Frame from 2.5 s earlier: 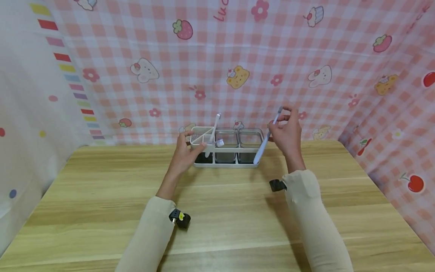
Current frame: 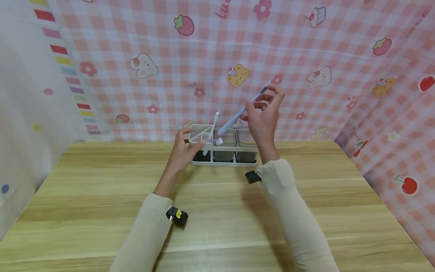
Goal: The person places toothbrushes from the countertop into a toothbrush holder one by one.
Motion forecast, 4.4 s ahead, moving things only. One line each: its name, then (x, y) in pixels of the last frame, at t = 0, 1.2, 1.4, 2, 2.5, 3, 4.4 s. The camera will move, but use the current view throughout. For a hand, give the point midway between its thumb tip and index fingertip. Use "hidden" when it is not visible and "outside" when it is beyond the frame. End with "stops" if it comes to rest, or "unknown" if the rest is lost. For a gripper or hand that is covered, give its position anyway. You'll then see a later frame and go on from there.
light blue toothbrush: (242, 112) (224, 118) (221, 119) (217, 122) (214, 126) (214, 130) (211, 136)
right hand: (253, 95) (230, 103) (227, 104) (220, 109) (219, 113) (218, 117) (215, 122)

